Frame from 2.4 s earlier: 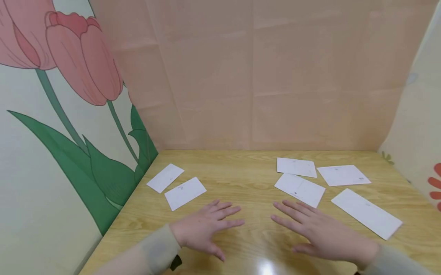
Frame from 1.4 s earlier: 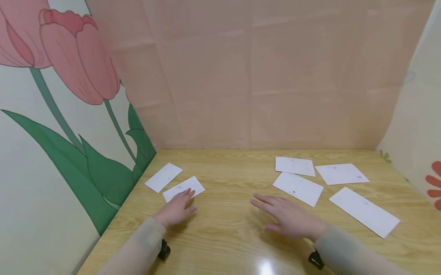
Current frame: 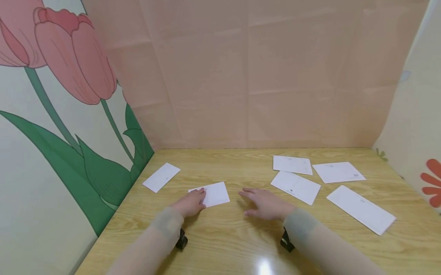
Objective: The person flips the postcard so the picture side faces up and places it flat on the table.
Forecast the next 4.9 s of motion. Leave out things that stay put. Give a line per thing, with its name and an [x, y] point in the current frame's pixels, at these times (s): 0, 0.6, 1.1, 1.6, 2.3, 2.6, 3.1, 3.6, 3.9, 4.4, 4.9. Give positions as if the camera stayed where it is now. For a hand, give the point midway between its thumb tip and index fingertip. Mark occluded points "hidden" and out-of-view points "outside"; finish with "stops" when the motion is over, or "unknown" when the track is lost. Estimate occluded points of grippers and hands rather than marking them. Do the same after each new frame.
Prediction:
red postcard with white back: [209, 196] [232, 200] [244, 206] [249, 208] [252, 213] stops
left hand: [214, 200] [236, 204] [249, 209] [246, 210] stops
right hand: [249, 203] [252, 203] [262, 207] [266, 210] [272, 216] [274, 217] [276, 212] stops

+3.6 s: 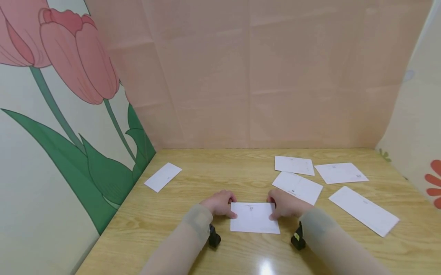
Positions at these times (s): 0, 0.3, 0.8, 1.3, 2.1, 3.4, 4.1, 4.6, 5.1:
red postcard with white back: [254, 217] [254, 217] [254, 218] [255, 216] [252, 203] [254, 205] [254, 210] stops
left hand: [244, 210] [245, 211] [244, 211] [245, 210] [243, 195] [246, 214] [246, 223] [246, 225] [255, 234]
right hand: [277, 212] [277, 212] [276, 212] [276, 210] [278, 194] [283, 214] [283, 223] [282, 227] [280, 231]

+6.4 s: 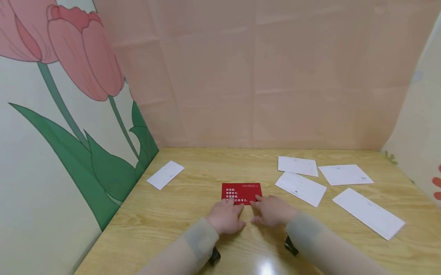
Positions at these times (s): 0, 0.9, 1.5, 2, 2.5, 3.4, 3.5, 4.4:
red postcard with white back: [242, 193] [234, 183] [227, 174] [224, 169] [222, 167] stops
white postcard with green stripe: [301, 188] [301, 188] [301, 188] [301, 188] [301, 188] [300, 187] [297, 190] [267, 208]
left hand: [253, 215] [245, 200] [238, 188] [233, 182] [231, 179] [229, 177] stops
right hand: [259, 215] [264, 206] [278, 206] [289, 205] [293, 202] [297, 204] [295, 208] [273, 234]

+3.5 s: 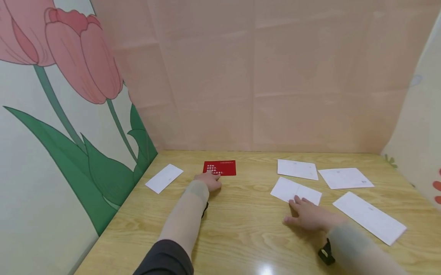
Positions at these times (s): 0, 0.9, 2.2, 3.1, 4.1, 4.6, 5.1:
white postcard with green stripe: [296, 193] [266, 212] [261, 219] [262, 227] stops
left hand: [229, 180] [228, 178] [254, 213] [253, 220] stops
right hand: [295, 212] [273, 239] [267, 247] [284, 225] [286, 221] stops

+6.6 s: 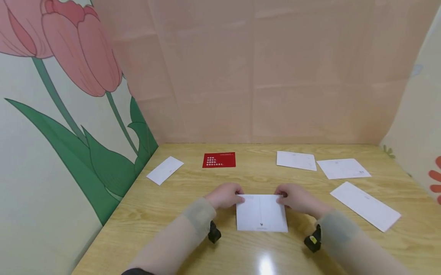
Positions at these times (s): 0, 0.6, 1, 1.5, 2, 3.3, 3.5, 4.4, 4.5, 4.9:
white postcard with green stripe: [261, 212] [260, 201] [260, 205] [258, 210] [257, 213] [258, 215] [258, 216] [255, 200] [254, 198] [255, 190]
left hand: [252, 201] [252, 199] [250, 209] [250, 219] [250, 226] [251, 235] [254, 239] [261, 222] [260, 219] [262, 211]
right hand: [284, 201] [286, 196] [287, 208] [286, 223] [285, 228] [286, 235] [284, 237] [276, 220] [275, 217] [275, 206]

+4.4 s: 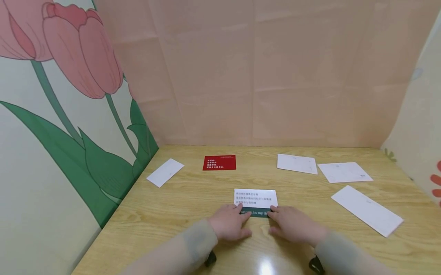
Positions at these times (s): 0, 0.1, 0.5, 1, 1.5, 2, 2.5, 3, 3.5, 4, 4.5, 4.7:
white postcard with green stripe: [256, 202] [255, 201] [255, 192] [255, 182] [256, 177] [255, 171] [256, 168] [256, 169] [256, 169] [255, 168] [256, 169] hidden
long white postcard: [367, 209] [367, 209] [367, 209] [367, 209] [367, 209] [367, 209] [367, 209] [367, 209] [366, 204] [348, 206] [330, 208] hidden
left hand: [261, 225] [260, 222] [262, 214] [261, 200] [262, 193] [261, 187] [261, 183] stops
right hand: [276, 223] [276, 220] [275, 209] [275, 196] [272, 192] [271, 186] [271, 181] [294, 188] [337, 204] unknown

